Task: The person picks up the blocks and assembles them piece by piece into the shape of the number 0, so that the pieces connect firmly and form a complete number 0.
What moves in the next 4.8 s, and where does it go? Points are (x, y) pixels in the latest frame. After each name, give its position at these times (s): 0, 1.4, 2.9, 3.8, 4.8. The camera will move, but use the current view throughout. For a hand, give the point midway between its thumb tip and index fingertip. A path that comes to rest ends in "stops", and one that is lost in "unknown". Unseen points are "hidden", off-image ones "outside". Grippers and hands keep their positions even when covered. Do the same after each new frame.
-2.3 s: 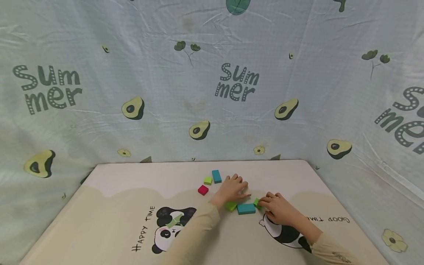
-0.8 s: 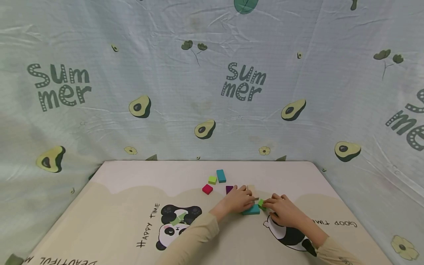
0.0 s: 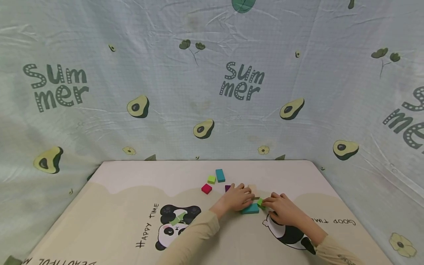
left hand: (251, 200) (258, 199) (242, 197) (205, 190) (206, 190)

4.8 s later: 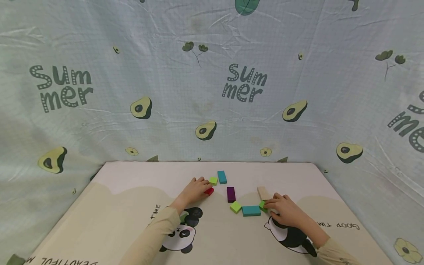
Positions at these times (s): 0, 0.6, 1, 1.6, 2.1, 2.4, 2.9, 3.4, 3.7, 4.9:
red square block: (209, 191) (210, 191) (214, 188) (229, 183) (233, 182) stops
left hand: (208, 191) (209, 190) (214, 188) (226, 184) (230, 182) (229, 183) (228, 183) (226, 187) (228, 188) (230, 189)

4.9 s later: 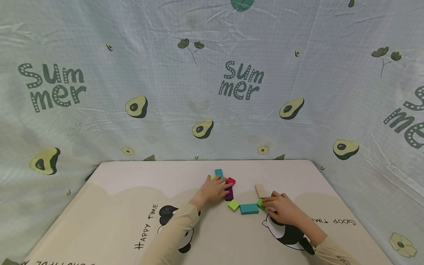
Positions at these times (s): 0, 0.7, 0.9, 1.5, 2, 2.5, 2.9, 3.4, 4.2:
left hand: (227, 188) (228, 188) (228, 188) (226, 188) (215, 184) (211, 182) (212, 181) (211, 182) (209, 180)

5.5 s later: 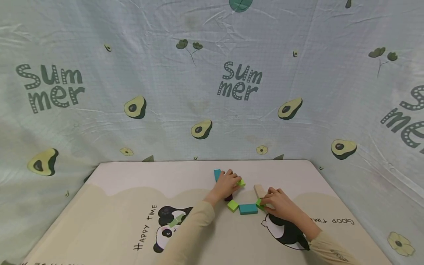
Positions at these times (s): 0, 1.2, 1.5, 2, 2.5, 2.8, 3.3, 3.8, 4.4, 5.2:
lime green square block: (241, 182) (248, 185) (247, 185) (248, 183) (251, 182) stops
left hand: (237, 184) (242, 187) (241, 191) (243, 191) (245, 189) (247, 189) (248, 189) (249, 189) (248, 188) (228, 180)

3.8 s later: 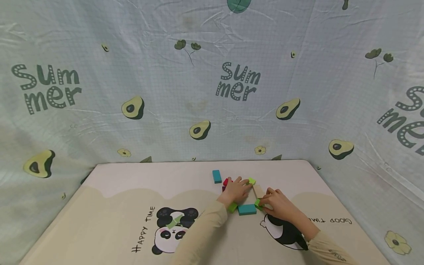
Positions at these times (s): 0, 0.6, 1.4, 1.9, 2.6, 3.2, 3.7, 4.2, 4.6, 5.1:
teal rectangular block: (217, 177) (217, 177) (217, 177) (218, 176) (217, 175) (213, 175) (214, 176) (218, 174) (229, 174) (240, 177)
left hand: (247, 189) (247, 188) (227, 180) (217, 178) (218, 181) (211, 179) (208, 177) (212, 175) (223, 175) (233, 177)

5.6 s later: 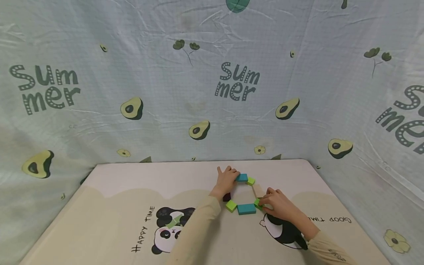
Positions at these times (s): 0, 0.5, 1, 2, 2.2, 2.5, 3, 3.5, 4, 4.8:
left hand: (235, 177) (234, 179) (234, 179) (235, 180) (234, 182) (234, 187) (234, 188) (234, 186) (234, 185) (252, 185)

